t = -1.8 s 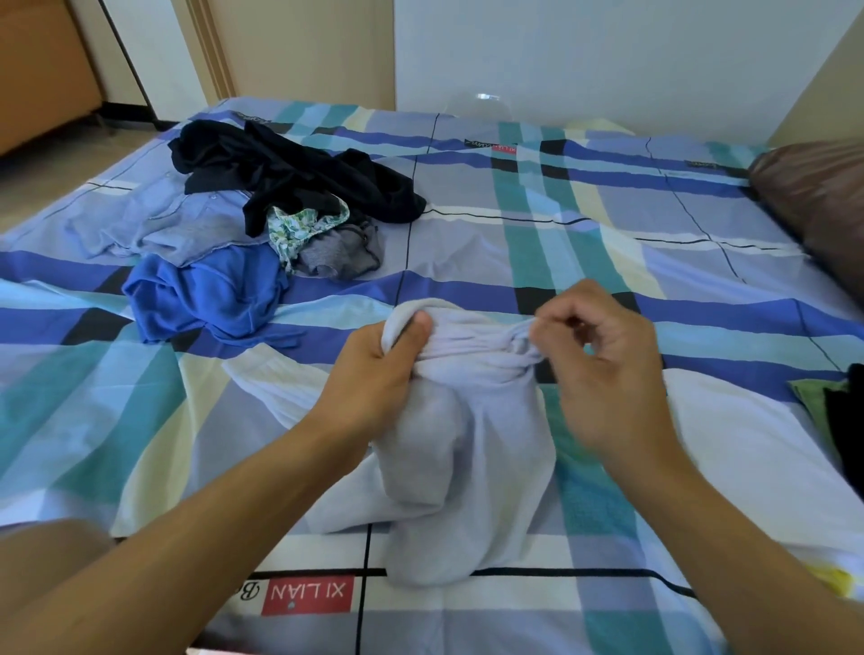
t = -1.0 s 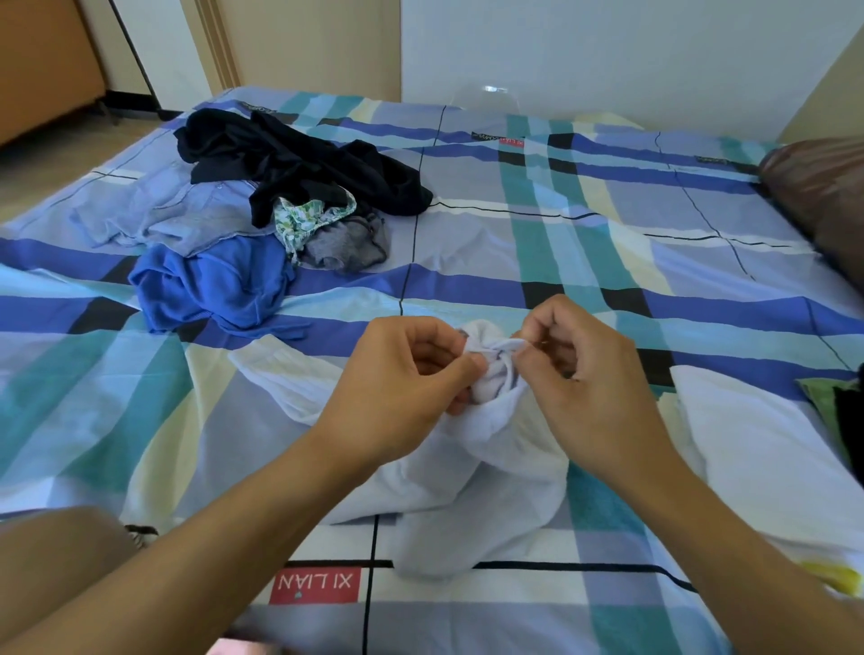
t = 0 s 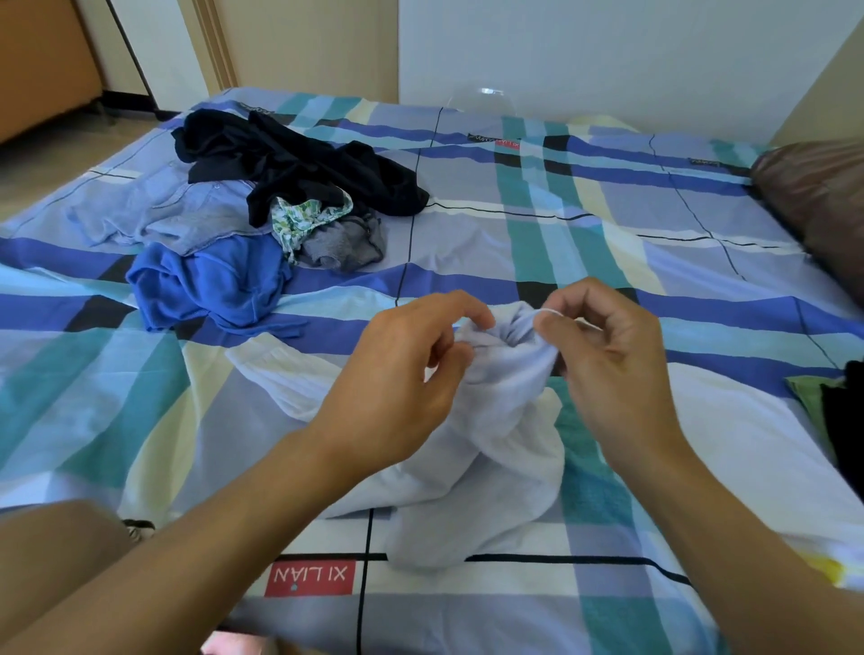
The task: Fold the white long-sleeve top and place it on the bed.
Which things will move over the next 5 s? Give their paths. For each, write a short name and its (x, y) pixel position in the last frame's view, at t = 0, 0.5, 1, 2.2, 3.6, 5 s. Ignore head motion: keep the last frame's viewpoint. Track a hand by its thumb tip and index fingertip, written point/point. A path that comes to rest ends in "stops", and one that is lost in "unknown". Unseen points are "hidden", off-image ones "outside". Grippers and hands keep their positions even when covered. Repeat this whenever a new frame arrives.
white long-sleeve top: (475, 439) (472, 443) (467, 450) (473, 457) (467, 463) (461, 448)
left hand: (463, 340)/(485, 331) (473, 388)/(460, 357) (473, 371)/(465, 361) (461, 362)/(481, 373) (434, 404)/(491, 384) (454, 335)/(461, 361)
right hand: (539, 319)/(541, 330) (515, 332)/(520, 340) (509, 353)/(471, 339) (515, 338)/(514, 350) (499, 386)/(508, 396) (467, 406)/(481, 346)

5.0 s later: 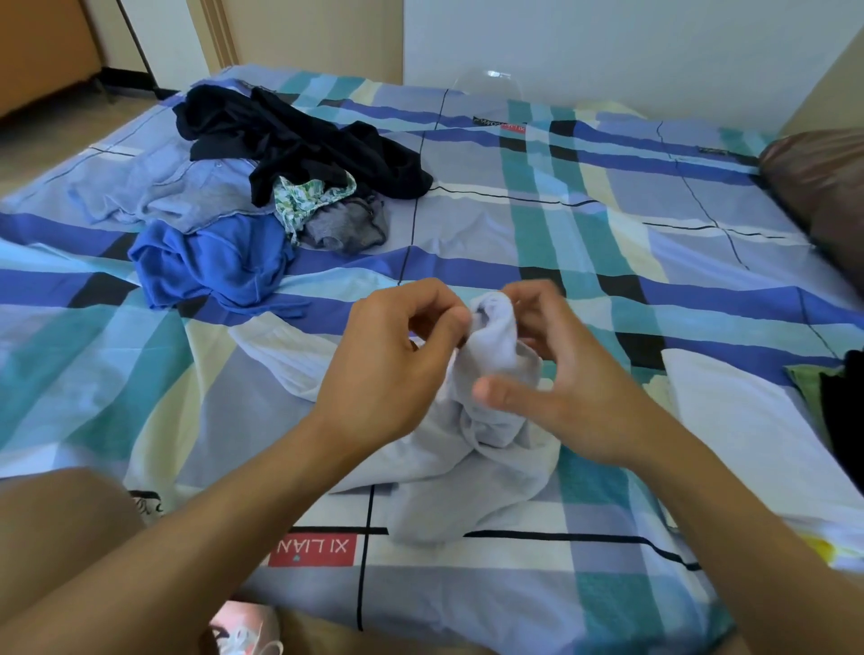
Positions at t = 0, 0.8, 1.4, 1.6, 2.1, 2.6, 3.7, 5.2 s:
white long-sleeve top: (462, 425) (456, 440) (472, 442) (466, 442) (456, 438) (475, 441) (478, 416) (468, 195)
left hand: (458, 313)/(464, 339) (446, 337)/(485, 350) (483, 357)/(483, 360) (457, 347)/(476, 359) (447, 334)/(459, 327) (458, 364)/(437, 312) (550, 332)/(549, 298) outside
right hand: (469, 383)/(484, 324) (455, 358)/(498, 365) (520, 338)/(519, 364) (513, 356)/(532, 369) (489, 394)/(505, 395) (569, 361)/(627, 387) (537, 305)/(591, 311) (765, 47)/(765, 21)

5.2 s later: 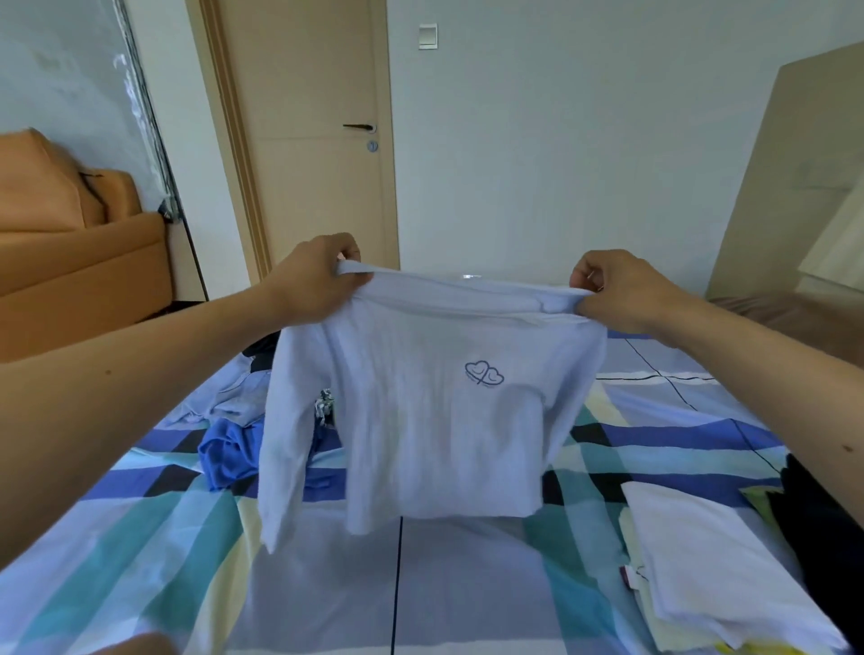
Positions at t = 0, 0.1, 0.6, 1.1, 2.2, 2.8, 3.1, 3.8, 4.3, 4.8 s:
white long-sleeve top: (439, 394) (434, 396) (431, 403) (409, 404) (406, 436) (421, 373) (402, 429) (405, 596) (425, 582) (398, 545)
left hand: (368, 270)/(351, 276) (371, 276)/(347, 290) (371, 247)/(330, 273) (364, 247)/(321, 267) (358, 332)/(313, 327) (274, 276)/(249, 303) (290, 299)/(262, 322) (459, 486)/(462, 475) (457, 428)/(462, 435) (528, 515)/(517, 487)
right hand: (582, 304)/(577, 295) (583, 308)/(581, 304) (498, 305)/(514, 303) (549, 289)/(546, 270) (557, 379)/(526, 349) (563, 277)/(592, 298) (546, 307)/(534, 326) (541, 553)/(549, 483) (625, 474)/(596, 458) (611, 449)/(606, 437)

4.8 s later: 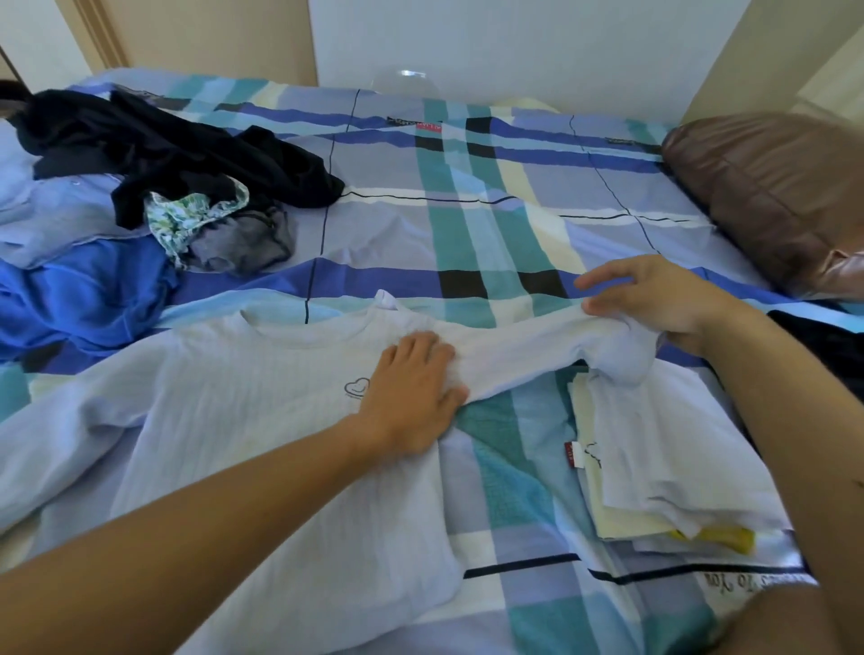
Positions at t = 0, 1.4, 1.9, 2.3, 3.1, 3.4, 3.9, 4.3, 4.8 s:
white long-sleeve top: (290, 425) (293, 481) (286, 487) (254, 499) (317, 474) (313, 452) (292, 455) (309, 474) (313, 455)
left hand: (462, 383)/(451, 349) (53, 475)/(13, 452) outside (85, 226)/(96, 246) (261, 367)/(238, 312) (247, 320)/(231, 307) (196, 394)/(172, 388) (229, 418)/(236, 382) (207, 380)/(198, 372)
right hand: (579, 306)/(574, 290) (188, 423)/(181, 386) (153, 443)/(174, 389) (27, 266)/(80, 241) (369, 372)/(401, 288) (391, 335)/(405, 304) (399, 388)/(402, 358) (375, 397)/(392, 382) (393, 384)/(406, 381)

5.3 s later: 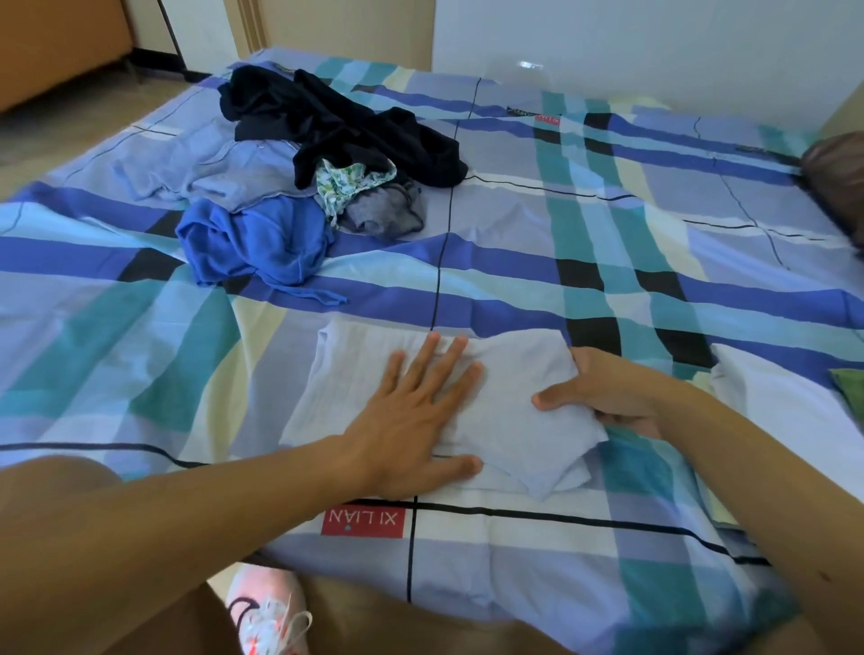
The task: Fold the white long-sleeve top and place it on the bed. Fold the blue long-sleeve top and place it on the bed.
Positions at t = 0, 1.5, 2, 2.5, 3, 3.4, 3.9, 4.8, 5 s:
white long-sleeve top: (473, 409) (378, 404) (703, 399) outside outside (842, 436) outside stops
blue long-sleeve top: (257, 243) (257, 243) (257, 243) (257, 243) (257, 243) (257, 243) (257, 243) (232, 234) (279, 226)
left hand: (475, 456)/(476, 362) (370, 371)/(331, 317) (572, 387)/(556, 289) (823, 461)/(767, 370) (835, 495)/(778, 363) (845, 507)/(774, 366) (489, 296)/(473, 261) (293, 236)/(279, 239) (402, 251)/(383, 247)
right hand: (525, 402)/(525, 373) (419, 404)/(415, 357) (621, 364)/(607, 301) (863, 441)/(847, 390) (816, 439)/(816, 391) (806, 437)/(823, 385) (591, 276)/(586, 233) (497, 348)/(494, 290) (485, 347)/(503, 254)

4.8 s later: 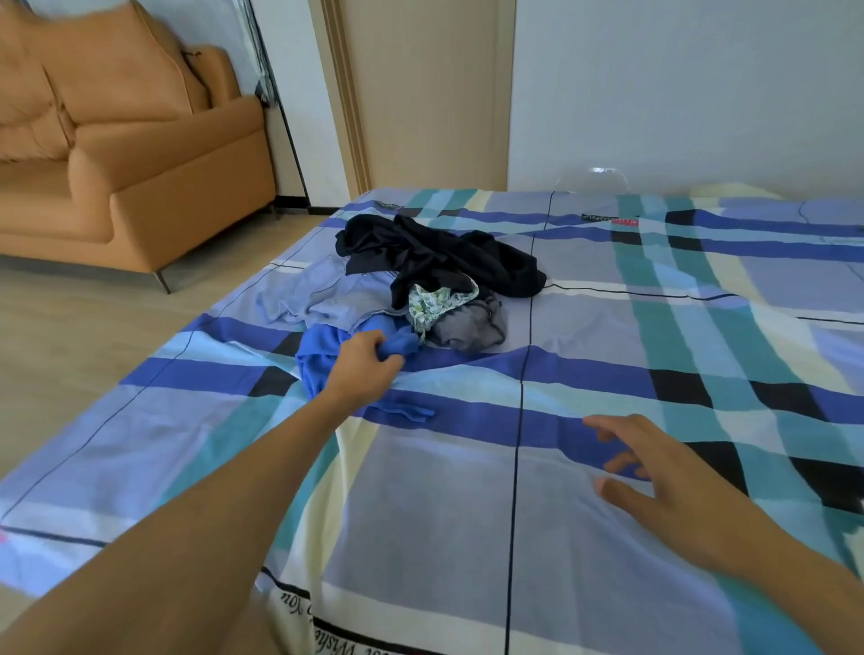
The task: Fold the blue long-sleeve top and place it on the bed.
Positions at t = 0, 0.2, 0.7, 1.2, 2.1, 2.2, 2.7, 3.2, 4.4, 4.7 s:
blue long-sleeve top: (337, 357) (379, 364) (582, 468) (552, 457) (583, 481) (588, 473) (555, 379) (533, 482) (587, 500) (578, 510)
left hand: (387, 359)/(375, 364) (485, 390)/(468, 387) (588, 481)/(575, 412) (558, 380)/(587, 392) (648, 553)/(587, 488) (585, 494)/(570, 463) (538, 354)/(554, 335) (561, 518)/(537, 415) (612, 533)/(582, 457) (603, 532)/(599, 478)
right hand: (588, 485)/(580, 420) (574, 484)/(588, 385) (668, 402)/(657, 393) (687, 407)/(698, 381) (717, 426)/(705, 374) (744, 420)/(733, 368) outside (586, 536)/(605, 481) (626, 521)/(642, 480) (637, 475)/(630, 449)

